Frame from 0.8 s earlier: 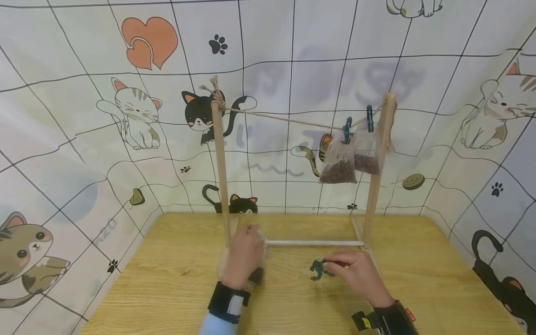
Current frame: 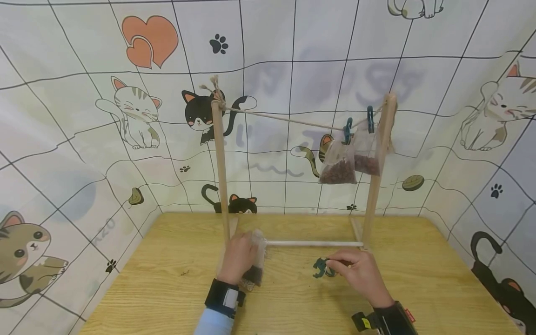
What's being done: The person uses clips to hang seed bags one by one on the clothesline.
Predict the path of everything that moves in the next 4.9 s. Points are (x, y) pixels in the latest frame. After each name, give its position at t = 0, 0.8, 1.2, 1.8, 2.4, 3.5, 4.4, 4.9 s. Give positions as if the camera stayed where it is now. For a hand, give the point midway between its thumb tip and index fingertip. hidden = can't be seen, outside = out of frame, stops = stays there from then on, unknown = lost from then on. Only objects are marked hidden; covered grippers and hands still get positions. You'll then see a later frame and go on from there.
mesh bag of black seeds: (256, 264) (254, 265) (256, 267) (276, 258) (295, 225) (304, 172) (308, 165) (307, 166)
green plastic clip: (321, 267) (321, 265) (322, 263) (331, 237) (338, 186) (333, 124) (323, 123) (322, 126)
left hand: (258, 243) (260, 246) (263, 252) (282, 245) (301, 203) (312, 149) (320, 133) (319, 136)
right hand: (330, 263) (331, 262) (333, 259) (345, 237) (353, 187) (345, 118) (333, 113) (328, 125)

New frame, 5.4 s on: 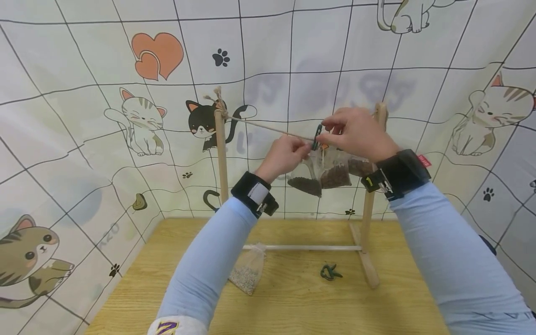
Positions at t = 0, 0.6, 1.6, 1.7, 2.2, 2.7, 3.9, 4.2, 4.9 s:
green plastic clip: (330, 273) (330, 273) (330, 273) (330, 273) (330, 273) (330, 273) (330, 271) (328, 272) (319, 258)
left hand: (314, 149) (292, 158) (267, 206) (266, 211) (265, 229) (271, 238) (319, 270) (320, 270) (314, 256)
right hand: (324, 131) (357, 145) (355, 212) (355, 217) (351, 239) (349, 249) (340, 269) (340, 274) (330, 257)

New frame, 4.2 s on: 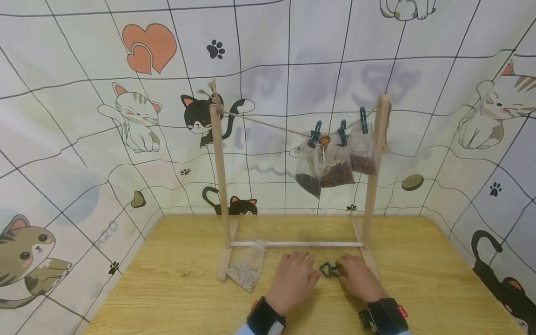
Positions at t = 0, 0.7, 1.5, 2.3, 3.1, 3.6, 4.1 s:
green plastic clip: (329, 270) (319, 257) (316, 257) (318, 258) (316, 263) stops
left hand: (320, 268) (314, 254) (313, 262) (316, 263) (259, 240) (256, 252) (257, 248)
right hand: (341, 272) (331, 255) (329, 252) (332, 254) (331, 259) stops

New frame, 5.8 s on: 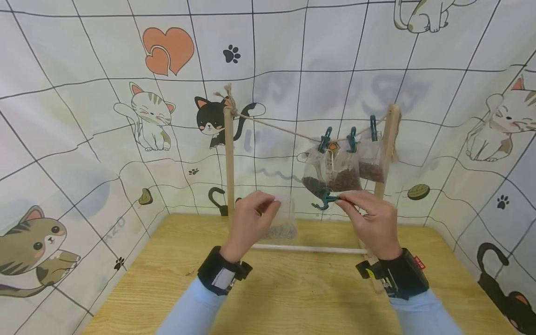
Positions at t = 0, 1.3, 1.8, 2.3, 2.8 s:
mesh bag of pale seeds: (282, 221) (283, 175) (281, 167) stops
green plastic clip: (325, 199) (304, 131) (299, 128) (295, 133) (292, 136)
left hand: (280, 204) (287, 151) (285, 141) stops
right hand: (341, 201) (319, 128) (312, 121) (305, 125) (298, 134)

